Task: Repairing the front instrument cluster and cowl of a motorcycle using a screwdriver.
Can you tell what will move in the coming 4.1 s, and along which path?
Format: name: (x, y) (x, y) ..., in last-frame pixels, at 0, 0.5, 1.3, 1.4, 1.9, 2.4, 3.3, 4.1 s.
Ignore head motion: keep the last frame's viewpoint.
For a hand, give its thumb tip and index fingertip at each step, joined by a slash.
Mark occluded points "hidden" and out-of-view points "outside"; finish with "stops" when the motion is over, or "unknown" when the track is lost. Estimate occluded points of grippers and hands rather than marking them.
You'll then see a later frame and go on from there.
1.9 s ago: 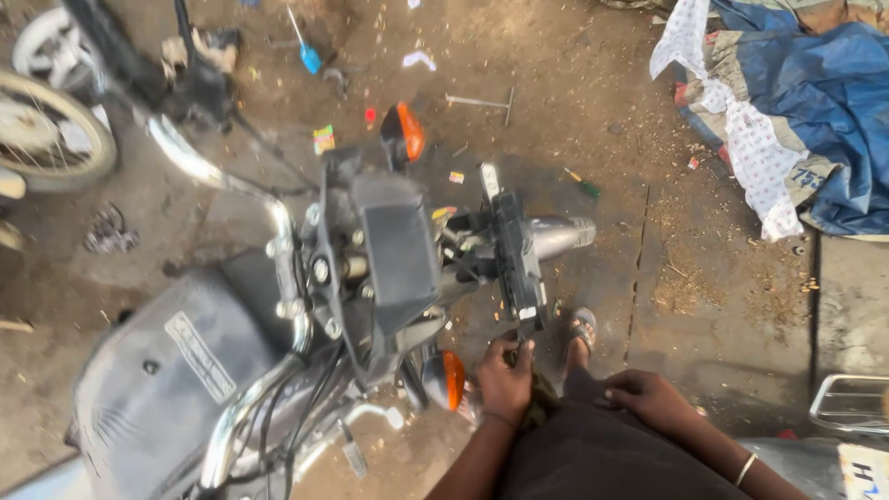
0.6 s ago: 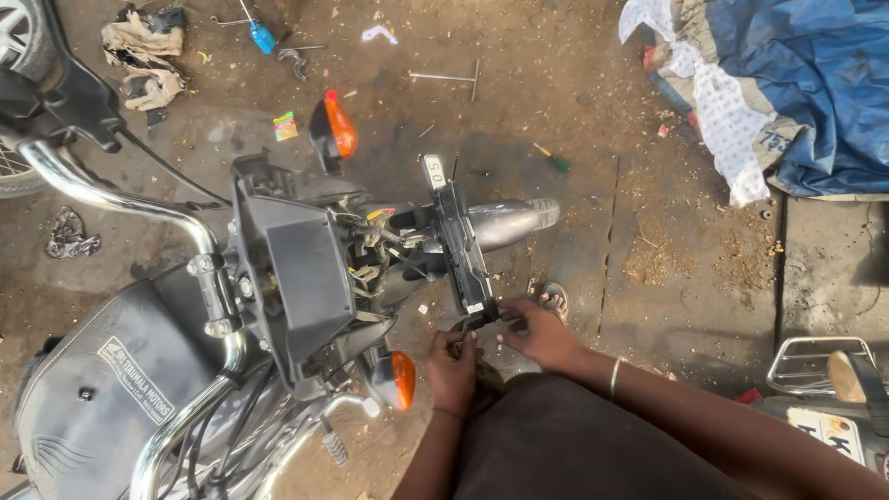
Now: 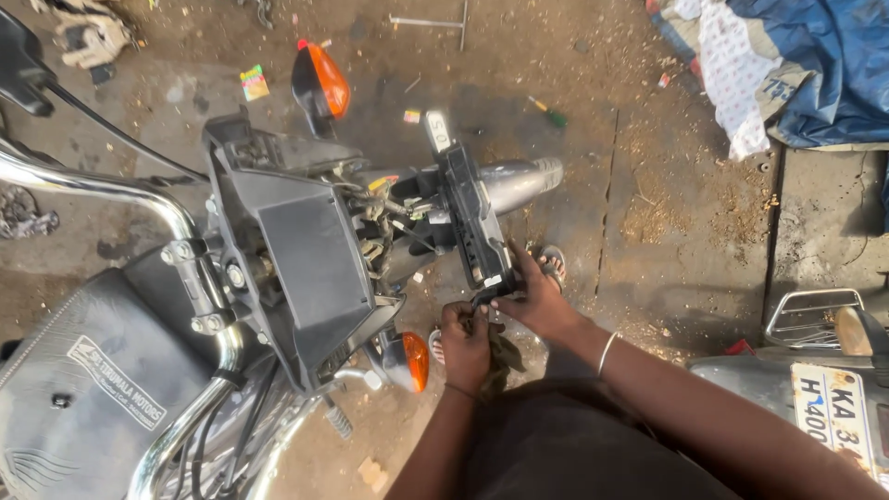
black headlight unit: (478, 222) (479, 211) (480, 207) (482, 209) (481, 217) (479, 261) (464, 265) (479, 396)
olive green rag: (503, 356) (503, 341) (502, 339) (501, 337) (502, 340) (450, 369) (477, 371) (524, 487)
left hand: (485, 308)/(477, 310) (480, 307)/(475, 308) (485, 299)/(472, 283) (487, 296)/(476, 282) (486, 293)/(478, 285) (436, 309)/(435, 304) (456, 336)/(436, 319) (484, 494)/(457, 480)
right hand: (495, 305)/(515, 242) (493, 302)/(512, 240) (489, 301)/(511, 248) (490, 299)/(509, 251) (494, 301)/(505, 257) (465, 334)/(466, 317) (480, 327)/(475, 311) (539, 486)/(501, 473)

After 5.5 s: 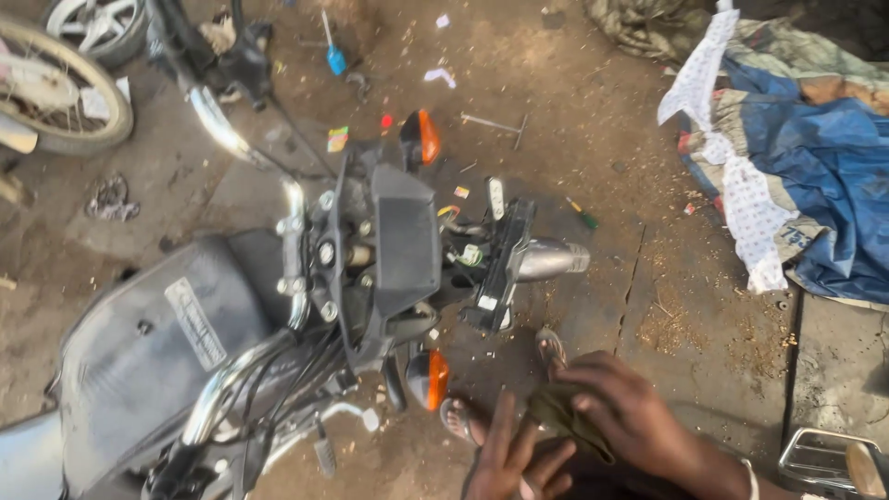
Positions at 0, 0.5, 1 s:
olive green rag: (563, 417) (577, 361) (585, 327)
left hand: (507, 456)/(504, 399) (514, 381)/(483, 356) unknown

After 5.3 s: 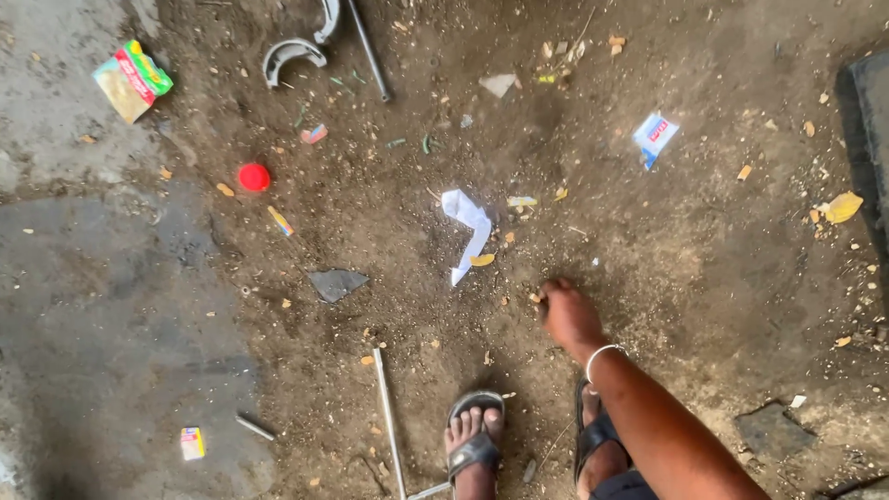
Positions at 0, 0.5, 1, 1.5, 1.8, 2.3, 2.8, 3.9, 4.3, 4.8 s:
small orange chip: (536, 297) (581, 311) hidden hidden hidden hidden hidden hidden hidden hidden
right hand: (546, 310)/(543, 300) (572, 331)/(584, 327) unknown

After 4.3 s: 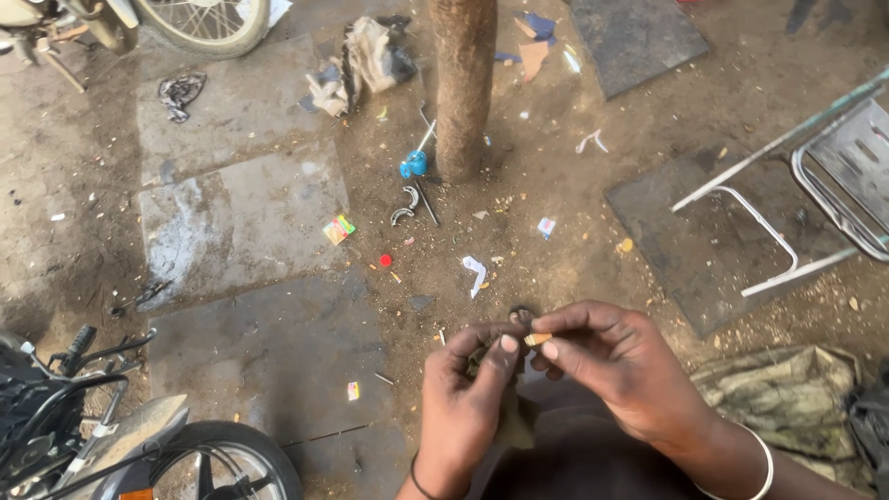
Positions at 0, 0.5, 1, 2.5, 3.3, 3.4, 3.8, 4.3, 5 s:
olive green rag: (511, 406) (516, 394) (529, 391) outside outside outside outside outside outside
small orange chip: (538, 337) (528, 323) (525, 319) outside outside outside outside outside outside
left hand: (508, 339)/(521, 338) (513, 342)/(520, 336) (515, 335)/(520, 324) outside outside outside outside outside outside
right hand: (553, 351)/(539, 333) (544, 324)/(532, 315) (542, 324)/(529, 313) outside outside outside outside outside outside

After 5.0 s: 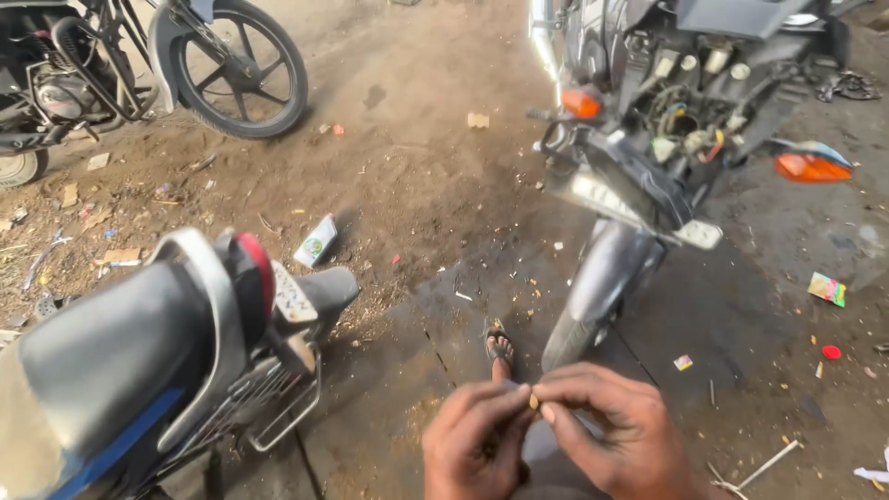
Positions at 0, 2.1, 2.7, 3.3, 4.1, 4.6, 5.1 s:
black headlight unit: (632, 174) (632, 174) (632, 174) (626, 234) (623, 227) (623, 220) (623, 217)
olive green rag: (500, 451) hidden (574, 184) hidden hidden hidden hidden
left hand: (522, 402)/(514, 378) (520, 176)/(523, 178) (597, 185)/(599, 192) (623, 205)/(627, 214) (606, 214)/(602, 213) (608, 207)/(601, 208) (611, 203)/(599, 203)
right hand: (552, 414)/(542, 394) (562, 119)/(572, 128) (637, 197)/(642, 196) (620, 235)/(632, 251) (631, 216)/(631, 233) (621, 216)/(626, 224) (654, 227)/(647, 234)

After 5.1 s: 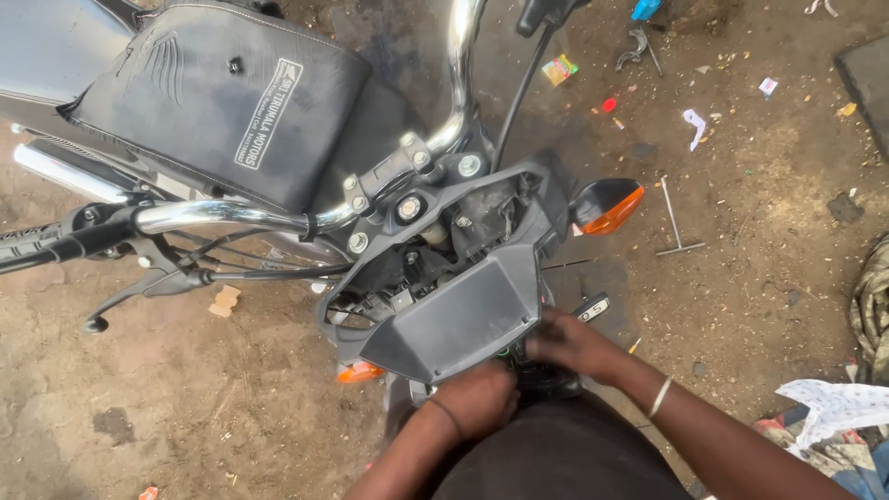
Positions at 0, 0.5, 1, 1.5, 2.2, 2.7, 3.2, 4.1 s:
black headlight unit: (535, 381) (528, 388) (526, 378) (529, 379) (529, 368) (539, 363) stops
left hand: (517, 395)/(503, 396) (512, 397)/(501, 401) (513, 399)/(500, 400) (515, 398)/(504, 400) (518, 383)/(511, 385) (523, 382)/(518, 381) (519, 389)/(518, 387) (520, 393)/(519, 390)
right hand: (536, 325)/(527, 317) (523, 389)/(520, 362) (526, 344)/(519, 323) (515, 332)/(510, 312) (564, 365)/(541, 341) (575, 355)/(552, 344) (566, 360)/(531, 348) (577, 333)/(544, 320)

